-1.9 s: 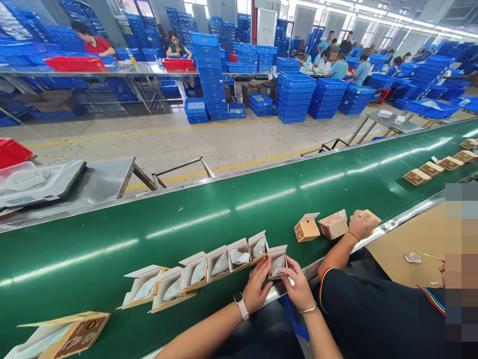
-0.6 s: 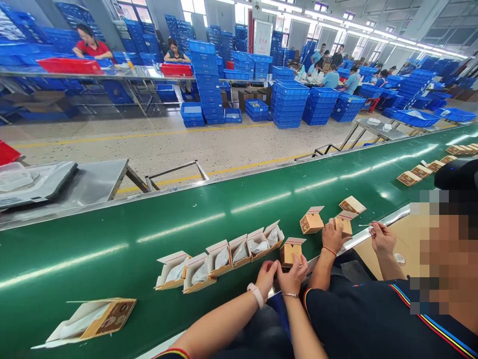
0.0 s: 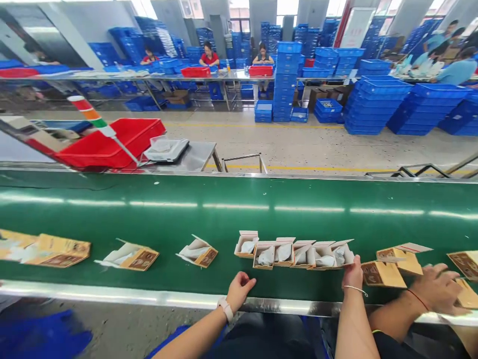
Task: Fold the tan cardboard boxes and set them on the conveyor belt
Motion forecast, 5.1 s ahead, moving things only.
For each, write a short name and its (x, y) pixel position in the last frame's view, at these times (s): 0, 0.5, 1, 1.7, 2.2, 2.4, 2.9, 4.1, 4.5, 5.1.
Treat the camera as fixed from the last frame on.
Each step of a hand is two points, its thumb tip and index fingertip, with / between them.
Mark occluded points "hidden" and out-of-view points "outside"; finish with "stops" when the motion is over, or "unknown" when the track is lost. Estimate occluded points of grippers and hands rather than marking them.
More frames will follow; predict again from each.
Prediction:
tan cardboard box: (342, 254) (292, 251) (253, 246) (284, 268) (296, 270) (317, 259) outside stops
tan cardboard box: (323, 256) (268, 251) (264, 246) (264, 246) (264, 246) (264, 246) (264, 246) (323, 264) (329, 267) (362, 258)
tan cardboard box: (303, 254) (249, 247) (246, 242) stops
tan cardboard box: (284, 251) (230, 242) stops
tan cardboard box: (264, 256) (210, 244) stops
left hand: (255, 280)/(246, 281) (253, 291)/(244, 296) (245, 277)/(240, 279) (283, 273)/(281, 271) (290, 271)/(286, 263) (274, 286)/(270, 283) (266, 284)/(262, 264) (298, 281)/(302, 282) (307, 269)/(308, 257) (289, 298)/(290, 294)
right hand: (375, 257)/(373, 255) (304, 255)/(298, 247) (253, 261)/(266, 237) (285, 270)/(286, 263) (288, 278)/(300, 269) (311, 272)/(319, 264) (282, 268)/(286, 251) (305, 283)/(301, 279) (317, 271)/(322, 272) (326, 264)/(333, 256)

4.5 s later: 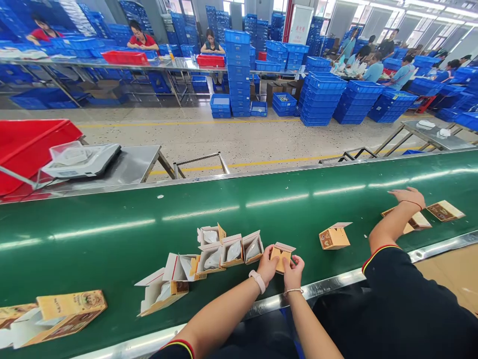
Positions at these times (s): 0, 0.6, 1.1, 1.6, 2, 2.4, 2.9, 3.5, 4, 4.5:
tan cardboard box: (281, 256) (307, 240) (412, 219) stops
tan cardboard box: (252, 247) (252, 247) (279, 254) (290, 263) (298, 263) (306, 263) (319, 261) (324, 250) stops
tan cardboard box: (232, 251) (232, 251) (232, 251) (232, 251) (232, 251) (232, 251) (232, 251) (303, 238) (268, 239) (273, 234)
tan cardboard box: (211, 258) (211, 258) (211, 258) (211, 258) (211, 258) (211, 258) (211, 258) (288, 244) (253, 244) (254, 240)
tan cardboard box: (184, 267) (184, 267) (184, 267) (184, 267) (184, 267) (184, 267) (184, 267) (271, 251) (232, 250) (238, 246)
tan cardboard box: (161, 291) (161, 291) (161, 291) (161, 291) (161, 291) (161, 291) (161, 291) (252, 264) (214, 263) (223, 259)
tan cardboard box: (66, 315) (66, 315) (66, 315) (66, 315) (66, 315) (66, 315) (66, 315) (66, 315) (66, 315) (175, 261)
tan cardboard box: hidden hidden hidden hidden hidden hidden hidden (128, 290) (128, 290) (169, 259)
left hand: (278, 257)/(277, 245) (263, 289)/(264, 285) (270, 277)/(271, 258) (283, 270)/(286, 270) (298, 260)/(294, 254) (300, 263)/(296, 253) (288, 294)/(287, 288) (254, 276)/(246, 253) (216, 280)/(209, 270) (209, 268)/(173, 266)
right hand: (286, 256)/(291, 255) (292, 247)/(298, 239) (282, 261)/(281, 264) (291, 268)/(295, 259) (297, 260)/(301, 261) (308, 255)/(308, 259) (303, 265)/(311, 261) (295, 223)/(298, 229) (268, 234)/(276, 230) (274, 229)/(282, 226)

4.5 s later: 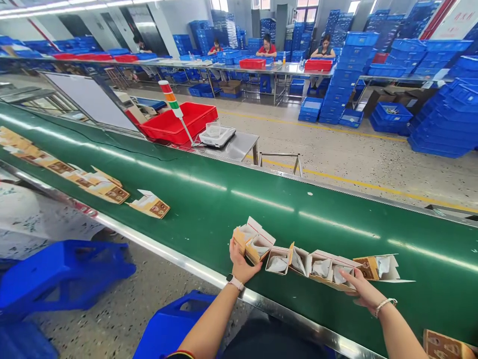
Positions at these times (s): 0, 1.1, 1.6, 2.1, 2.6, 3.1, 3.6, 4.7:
tan cardboard box: (344, 274) hidden (256, 252) stops
tan cardboard box: (321, 267) hidden (236, 244) stops
tan cardboard box: (377, 268) hidden (431, 296) (400, 294) (360, 291) (385, 306) (415, 328) (433, 336)
tan cardboard box: (300, 261) hidden (211, 233) stops
tan cardboard box: (277, 261) (351, 297) stops
tan cardboard box: (258, 245) (324, 281) stops
tan cardboard box: (245, 236) (309, 270) stops
left hand: (259, 260)/(237, 240) (213, 279)/(187, 273) (249, 305)/(244, 278) (285, 283)/(284, 261) (312, 290)/(309, 258) (324, 300)/(332, 284) (329, 305)/(337, 290) (359, 301)/(353, 289)

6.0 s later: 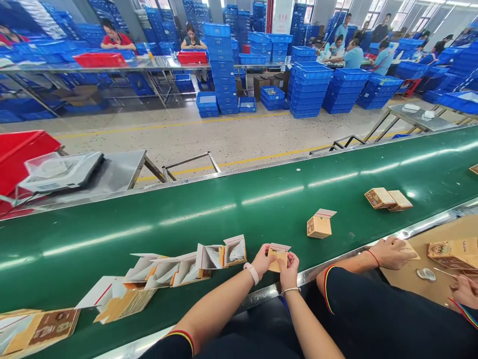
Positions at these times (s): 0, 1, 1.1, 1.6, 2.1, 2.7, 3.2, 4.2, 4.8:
tan cardboard box: (278, 257) (298, 248) (298, 248) (298, 248) (298, 248) (298, 248) (298, 248) hidden hidden
tan cardboard box: (235, 250) (270, 264) (271, 261) (282, 258) (292, 252) (312, 230) (328, 225) stops
tan cardboard box: (212, 256) (212, 256) (212, 256) (212, 256) (212, 256) (212, 256) (285, 244) (299, 249) (307, 248)
left hand: (278, 256)/(274, 248) (266, 276)/(272, 274) (267, 268)/(270, 271) (281, 259)/(277, 247) (291, 249)/(289, 243) (275, 286)/(271, 287) (276, 288)/(276, 276) (298, 252)/(291, 249) (300, 256)/(301, 256)
right hand: (280, 257)/(288, 254) (269, 277)/(268, 271) (273, 267)/(274, 265) (286, 257)/(292, 254) (295, 249)/(298, 250) (294, 239)/(306, 233) (284, 260)/(293, 254) (303, 250)/(309, 256) (306, 250)/(304, 255)

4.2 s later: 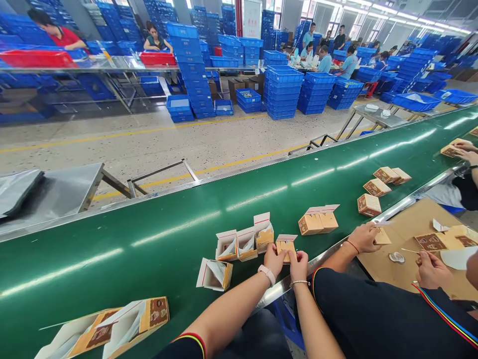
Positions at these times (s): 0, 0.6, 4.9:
tan cardboard box: (226, 245) (226, 245) (311, 197)
tan cardboard box: (215, 274) (215, 274) (297, 195)
tan cardboard box: (138, 323) (138, 323) (281, 184)
left hand: (284, 252)/(277, 250) (287, 255)/(288, 255) (278, 190)/(277, 193)

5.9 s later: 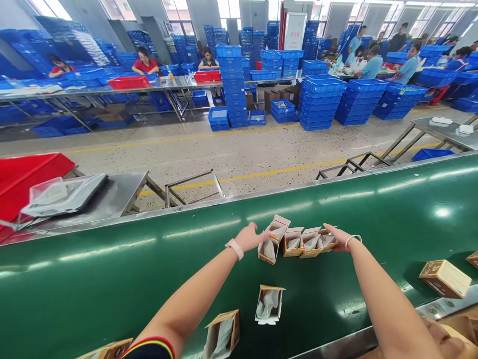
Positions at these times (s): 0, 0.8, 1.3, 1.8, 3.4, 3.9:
tan cardboard box: (327, 239) (322, 239) (274, 246) (224, 253) (236, 247) (236, 247)
tan cardboard box: (311, 242) (305, 240) (257, 255) (201, 274) (213, 270) (213, 270)
tan cardboard box: (293, 242) (287, 237) (234, 264) (169, 297) (175, 303) (175, 303)
tan cardboard box: (278, 229) (272, 225) (216, 254) (137, 295) (154, 296) (154, 296)
tan cardboard box: (268, 249) (257, 222) (206, 244) (128, 277) (141, 280) (141, 280)
left hand: (268, 233)/(260, 229) (262, 221)/(261, 216) unknown

